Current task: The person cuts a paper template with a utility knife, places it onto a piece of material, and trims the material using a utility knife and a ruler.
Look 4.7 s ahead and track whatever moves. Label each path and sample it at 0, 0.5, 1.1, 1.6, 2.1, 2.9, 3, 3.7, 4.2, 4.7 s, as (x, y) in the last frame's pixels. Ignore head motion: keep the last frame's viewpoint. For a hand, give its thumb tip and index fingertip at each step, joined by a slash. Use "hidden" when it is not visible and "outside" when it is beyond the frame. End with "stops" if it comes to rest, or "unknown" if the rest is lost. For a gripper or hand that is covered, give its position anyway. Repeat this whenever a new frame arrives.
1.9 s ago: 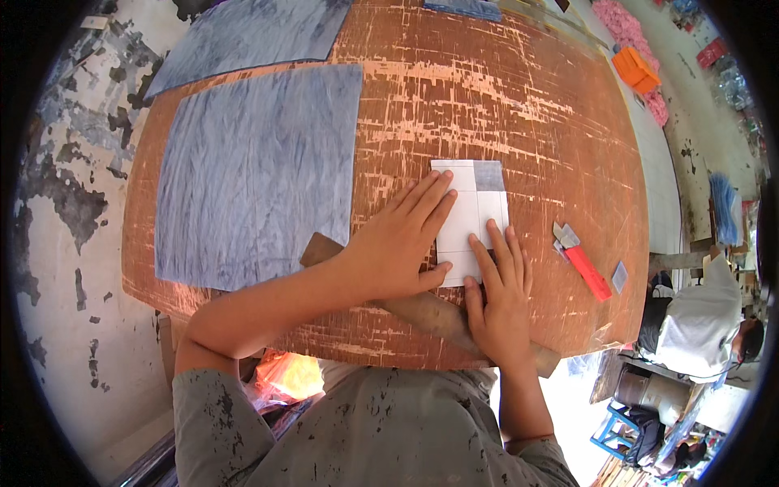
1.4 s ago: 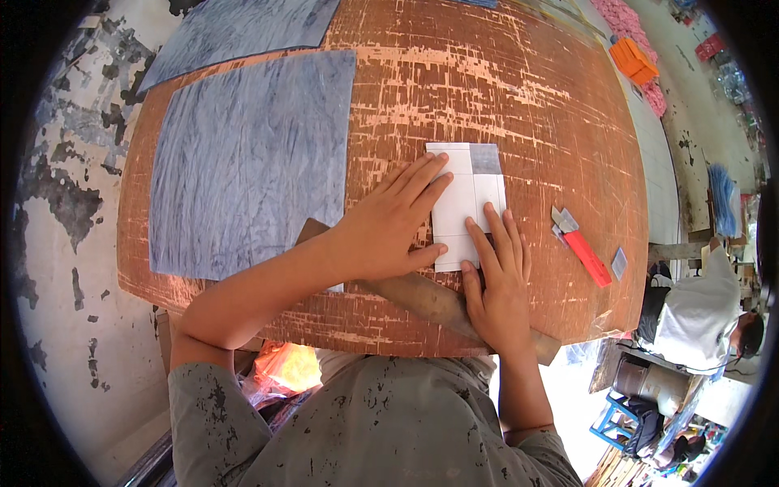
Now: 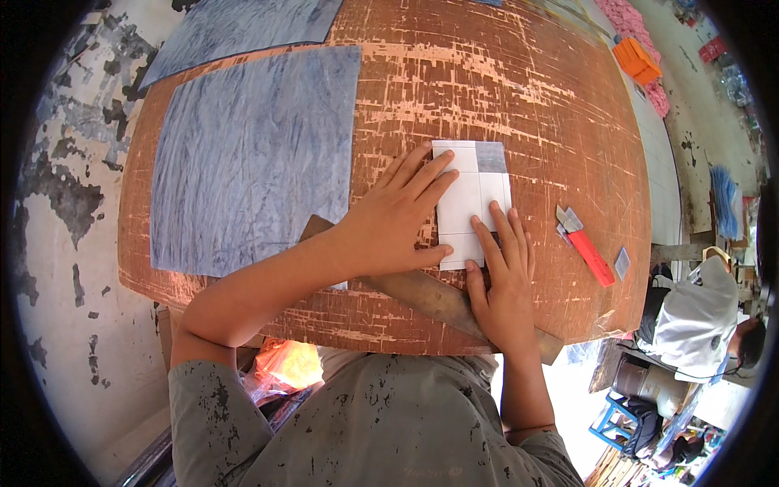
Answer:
red utility knife: (587, 248) (587, 248) (587, 248) (587, 248) (576, 281) (529, 242) (528, 240) (522, 232) stops
left hand: (442, 247)/(451, 173) (442, 248)/(452, 173) (443, 252)/(451, 177) (444, 253)/(461, 186) (440, 255)/(477, 220) (441, 256)/(474, 232) stops

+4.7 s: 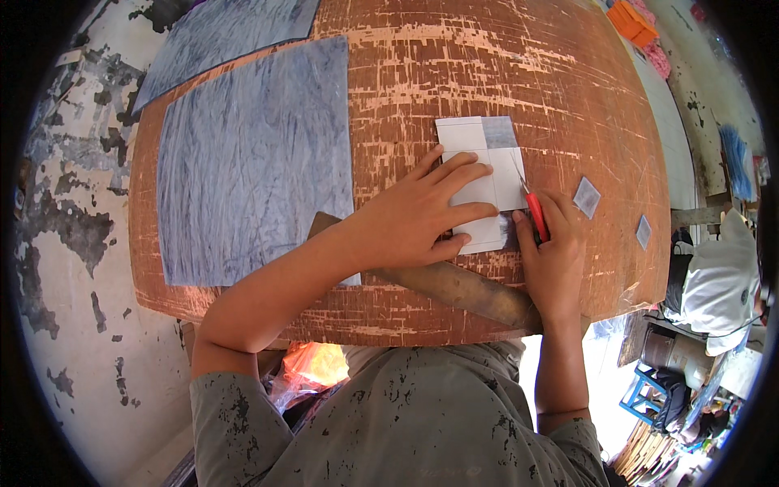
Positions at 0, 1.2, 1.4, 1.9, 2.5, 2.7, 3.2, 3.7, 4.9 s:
red utility knife: (536, 212) (534, 212) (536, 212) (534, 225) (512, 250) (511, 249) (513, 248) (518, 243) (475, 98)
right hand: (524, 214)/(530, 189) (520, 215)/(530, 193) (516, 216)/(530, 193) (515, 237)/(528, 208) (503, 260)/(507, 234) (504, 259)/(508, 233) (506, 258)/(510, 233) (511, 251)/(518, 228) (470, 122)/(477, 111)

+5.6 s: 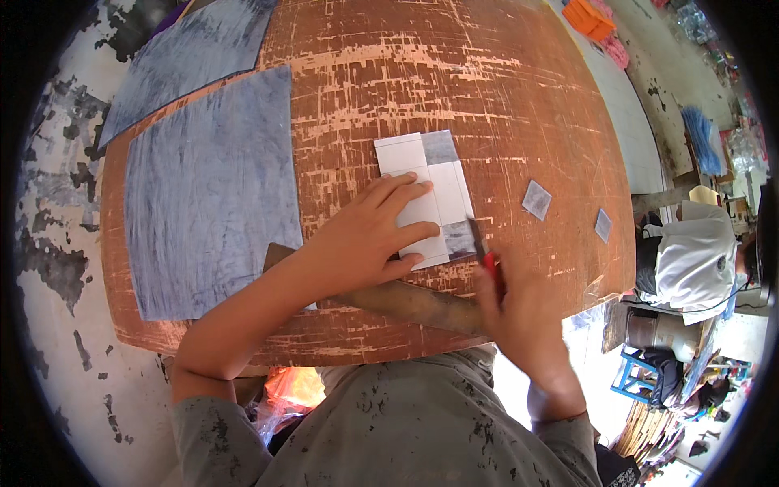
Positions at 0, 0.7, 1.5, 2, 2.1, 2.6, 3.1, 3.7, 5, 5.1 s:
red utility knife: (488, 261) (459, 266) (458, 264) (458, 266) (458, 267) (460, 273) (460, 280) (462, 289) (498, 223) (496, 225)
right hand: (481, 267)/(490, 259) (451, 276)/(466, 280) (451, 275)/(463, 279) (452, 280)/(467, 284) (452, 280)/(467, 285) (454, 287)/(469, 294) (455, 294)/(468, 300) (459, 310)/(468, 316) (522, 226)/(502, 209) (519, 228)/(500, 210)

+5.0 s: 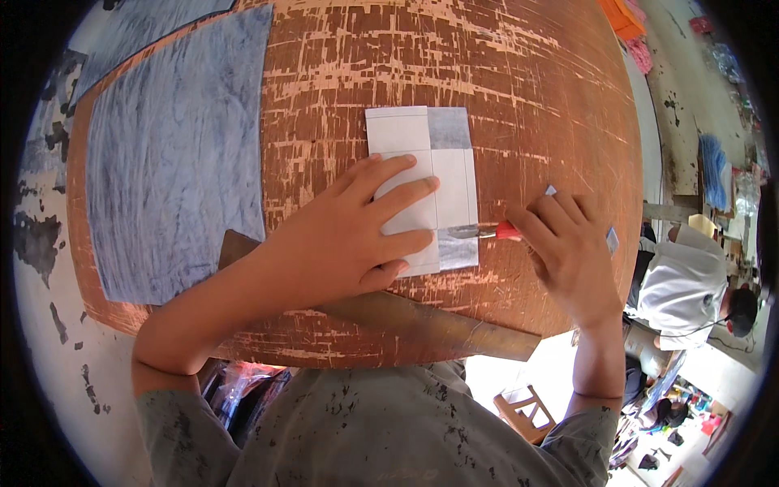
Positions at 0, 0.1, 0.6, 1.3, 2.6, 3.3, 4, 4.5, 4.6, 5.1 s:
red utility knife: (504, 230) (500, 232) (496, 232) (496, 233) (502, 232) (515, 231) (526, 228) (559, 204) (544, 186) (494, 154)
right hand: (530, 239)/(512, 216) (526, 240)/(510, 216) (522, 238)/(504, 213) (520, 238)/(503, 214) (529, 240)/(511, 215) (539, 236)/(524, 214) (549, 233)/(535, 214) (563, 218)/(555, 190) (552, 198)/(543, 170) (517, 165)/(500, 141)

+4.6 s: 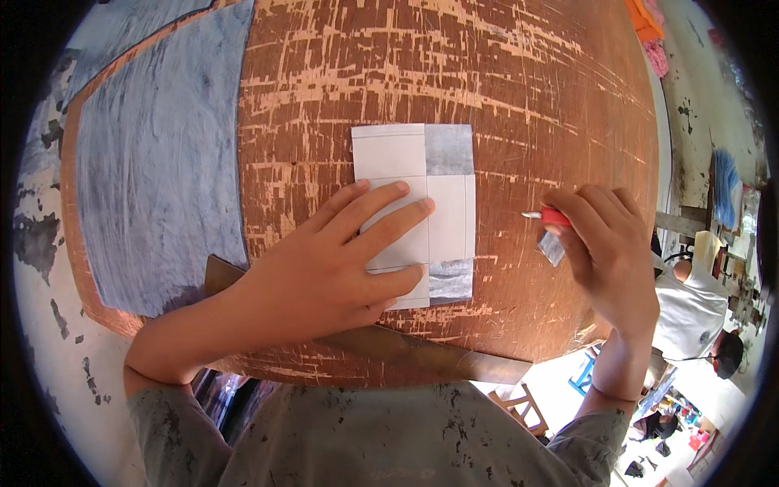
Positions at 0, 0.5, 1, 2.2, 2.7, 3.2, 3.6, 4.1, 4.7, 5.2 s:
red utility knife: (553, 218) (500, 176) (499, 177) (505, 176) (516, 175) (525, 178) (534, 177) (562, 173) (520, 226) (494, 214)
right hand: (560, 231)/(554, 201) (526, 190)/(509, 163) (522, 191)/(507, 165) (528, 186)/(520, 165) (545, 197)/(529, 162) (554, 191)/(534, 167) (560, 187)/(546, 169) (568, 184)/(562, 165) (514, 241)/(516, 213) (485, 236)/(497, 208)

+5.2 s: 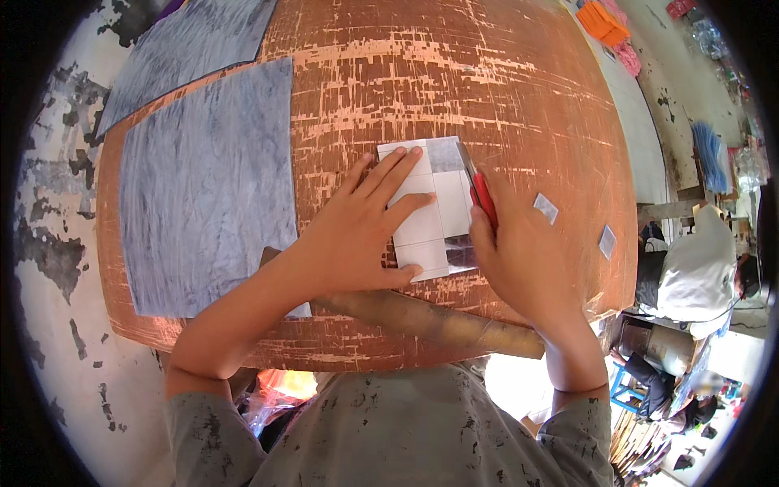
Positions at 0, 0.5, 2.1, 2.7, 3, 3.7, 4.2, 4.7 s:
red utility knife: (482, 195) (443, 175) (444, 175) (445, 184) (447, 190) (453, 193) (463, 195) (501, 317)
white paper template: (422, 211) (417, 213) (418, 212) (420, 212) (421, 212) (425, 212) (420, 210) (390, 198)
right hand: (479, 211)/(485, 192) (442, 196)/(454, 194) (451, 205)/(454, 211) (451, 211)/(456, 217) (454, 217)/(461, 226) (465, 230)/(466, 228) (472, 228)/(477, 219) (492, 322)/(508, 304)

